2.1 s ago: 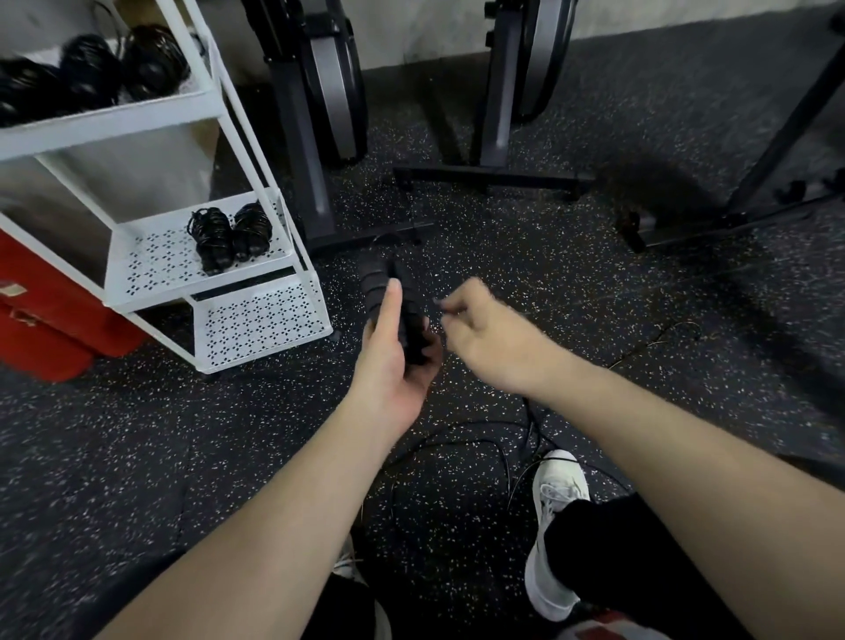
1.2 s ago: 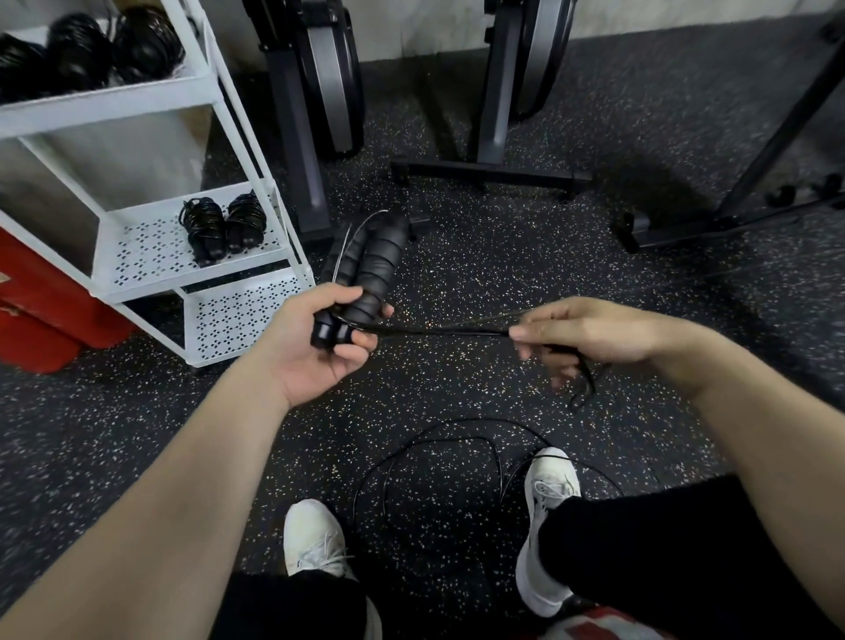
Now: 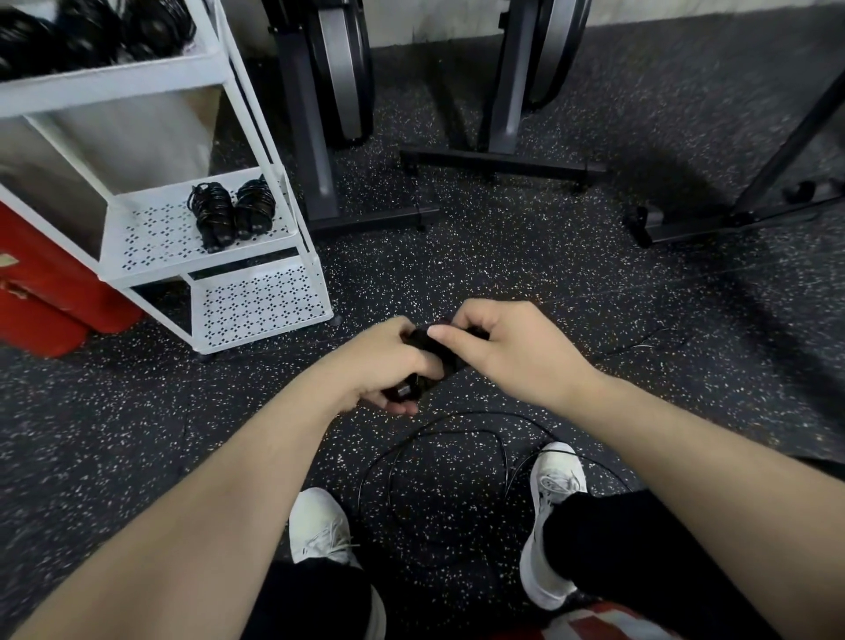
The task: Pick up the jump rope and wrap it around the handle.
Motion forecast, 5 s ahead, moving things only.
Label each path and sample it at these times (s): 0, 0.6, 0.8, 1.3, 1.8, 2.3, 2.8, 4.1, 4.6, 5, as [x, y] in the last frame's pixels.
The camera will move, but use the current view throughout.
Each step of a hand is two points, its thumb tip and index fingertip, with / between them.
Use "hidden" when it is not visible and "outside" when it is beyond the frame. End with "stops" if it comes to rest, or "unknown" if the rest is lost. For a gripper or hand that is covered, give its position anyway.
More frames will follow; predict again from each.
black jump rope with foam handles: [428, 354] [419, 295] [405, 278] [408, 275] [471, 408] [455, 414] [429, 358] [471, 400] [472, 408] [449, 355]
left hand: [441, 371]/[429, 349] [413, 320]/[412, 292] [388, 296]/[396, 281] [376, 300]/[401, 290] [431, 391]/[447, 376] [428, 417]/[456, 383] [420, 371]/[431, 347] [422, 406]/[452, 385] [451, 425]/[470, 357] [437, 372]/[458, 304]
right hand: [434, 327]/[455, 349] [462, 345]/[460, 371] [468, 336]/[480, 382] [467, 350]/[510, 384] [463, 352]/[506, 358] [454, 340]/[488, 359] [468, 328]/[476, 365] [473, 362]/[493, 366] [468, 352]/[498, 346] [479, 301]/[486, 319]

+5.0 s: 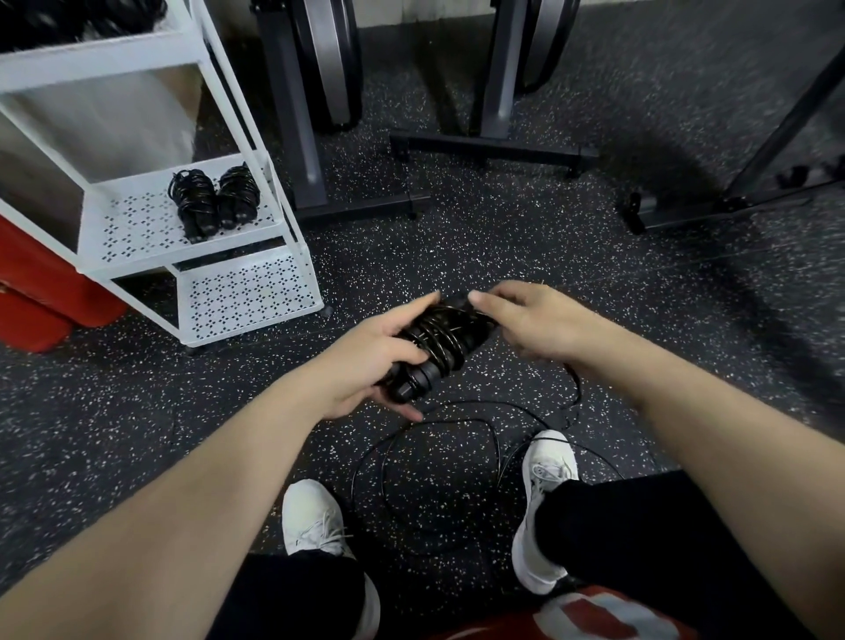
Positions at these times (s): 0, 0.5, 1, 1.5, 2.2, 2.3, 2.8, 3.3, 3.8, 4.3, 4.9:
black jump rope with foam handles: [438, 346] [394, 281] [395, 289] [452, 418] [429, 327] [421, 317] [373, 268] [447, 388] [448, 405] [421, 343] [402, 298]
left hand: [426, 364]/[447, 294] [383, 304]/[396, 283] [374, 319]/[417, 310] [413, 426]/[447, 394] [417, 346]/[441, 289] [409, 336]/[428, 278] [364, 297]/[389, 257] [410, 391]/[471, 355] [429, 418]/[465, 376] [412, 353]/[412, 274] [394, 320]/[421, 275]
right hand: [469, 291]/[476, 309] [466, 296]/[469, 331] [465, 312]/[490, 341] [463, 345]/[494, 337] [473, 282]/[487, 311] [475, 281]/[486, 322] [491, 297]/[475, 317] [474, 342]/[493, 344] [453, 340]/[476, 343] [474, 304]/[467, 317] [473, 282]/[463, 296]

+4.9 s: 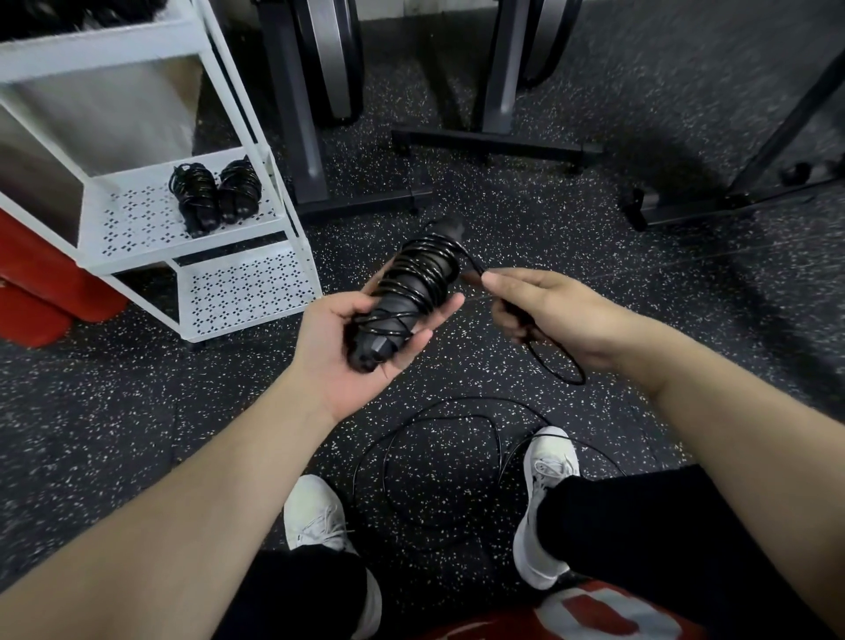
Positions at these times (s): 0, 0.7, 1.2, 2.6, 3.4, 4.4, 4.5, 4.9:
black jump rope with foam handles: [407, 293] [409, 304] [410, 367] [455, 342] [460, 339] [451, 322] [448, 317] [455, 333]
left hand: [400, 315]/[425, 270] [380, 256]/[443, 299] [444, 313]/[453, 340] [481, 372]/[466, 320] [489, 371]/[464, 316] [468, 343]/[455, 293] [464, 338]/[453, 292] [476, 355]/[463, 305]
right hand: [479, 277]/[468, 292] [474, 292]/[456, 289] [446, 337]/[432, 322] [500, 258]/[483, 268] [514, 322]/[490, 320] [490, 301]/[463, 296] [485, 298]/[457, 297] [496, 321]/[469, 323]

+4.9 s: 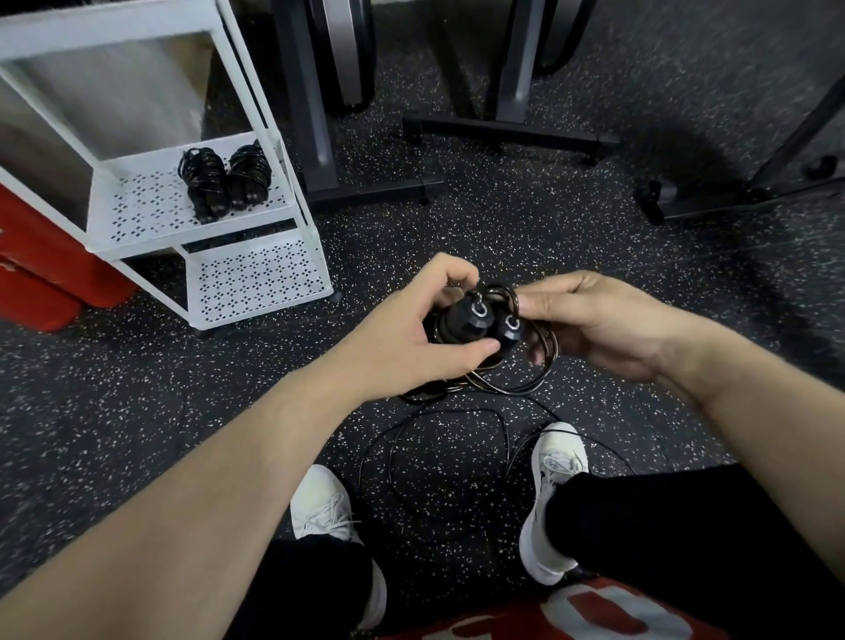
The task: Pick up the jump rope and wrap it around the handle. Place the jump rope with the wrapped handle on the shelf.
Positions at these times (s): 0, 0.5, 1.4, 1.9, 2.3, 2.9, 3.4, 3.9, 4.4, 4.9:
black jump rope with foam handles: [473, 325] [460, 334] [468, 362] [469, 358] [448, 340] [389, 334] [347, 256] [215, 182] [130, 175] [164, 194]
left hand: [495, 348]/[483, 296] [478, 349]/[470, 307] [475, 387]/[477, 344] [488, 395]/[483, 319] [475, 365]/[465, 329] [400, 258]/[412, 282] [307, 203]/[327, 231] [215, 191]/[215, 183] [126, 169]/[114, 179] [154, 185]/[145, 189]
right hand: [517, 313]/[488, 315] [492, 323]/[474, 326] [463, 340]/[472, 351] [456, 299]/[459, 312] [441, 267]/[450, 278] [395, 281]/[403, 287] [330, 237]/[341, 232] [224, 140]/[232, 173] [244, 226]/[244, 232] [282, 257]/[276, 262]

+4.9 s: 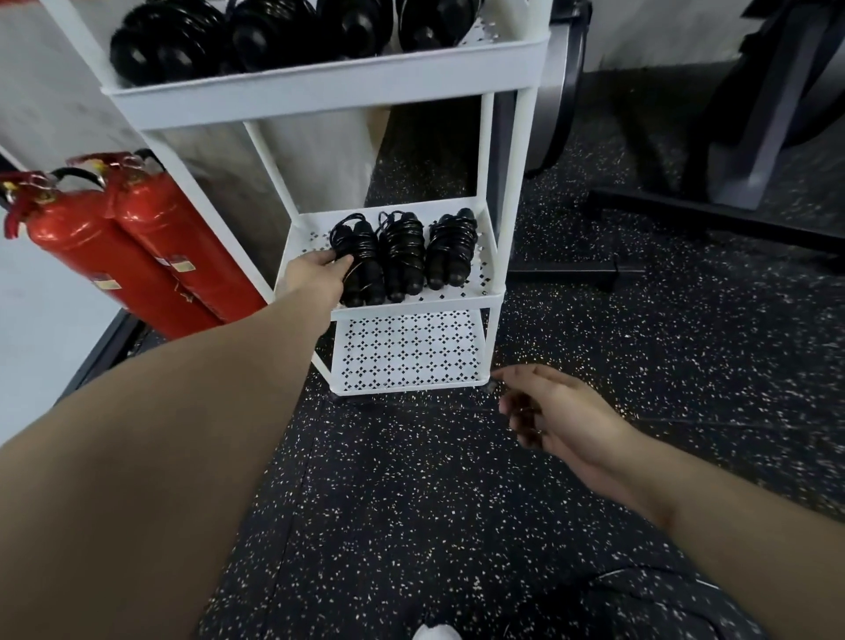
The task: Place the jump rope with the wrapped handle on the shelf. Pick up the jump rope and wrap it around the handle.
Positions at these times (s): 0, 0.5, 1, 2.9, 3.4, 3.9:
black jump rope with foam handles: [647, 591] [647, 591] [647, 591] hidden [668, 628] outside
left hand: [352, 250]/[338, 252] [395, 304]/[407, 302] [662, 534]/[659, 541] outside outside outside
right hand: [504, 378]/[489, 379] [586, 424]/[567, 430] [753, 540]/[736, 544] unknown

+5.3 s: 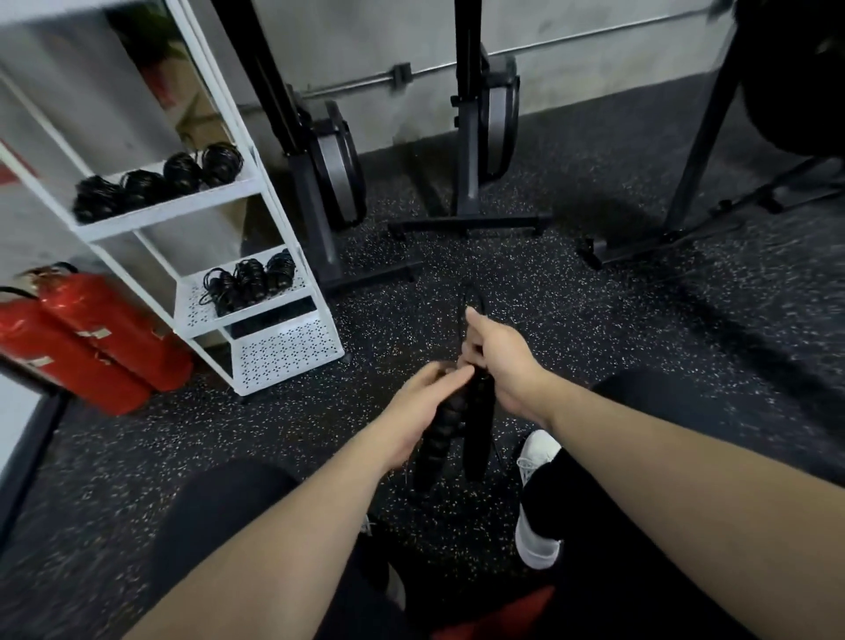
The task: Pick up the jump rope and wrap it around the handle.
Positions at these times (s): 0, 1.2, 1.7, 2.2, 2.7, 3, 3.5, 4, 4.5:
black jump rope with foam handles: [458, 425] [403, 376] [363, 379] [347, 392] [406, 420] [453, 452] [431, 462] [394, 405] [394, 388]
left hand: [474, 369]/[472, 374] [417, 392]/[408, 368] [401, 387]/[386, 387] [365, 395]/[378, 397] [404, 448]/[431, 445] [426, 500]/[439, 468] [426, 490]/[414, 454] [401, 417]/[395, 410] [388, 406]/[389, 395]
right hand: [466, 312]/[479, 344] [472, 342]/[474, 360] [411, 428]/[387, 400] [433, 429]/[438, 457] [440, 425]/[474, 423] [467, 422]/[473, 425] [405, 437]/[437, 435] [413, 408]/[413, 422] [422, 410]/[440, 439]

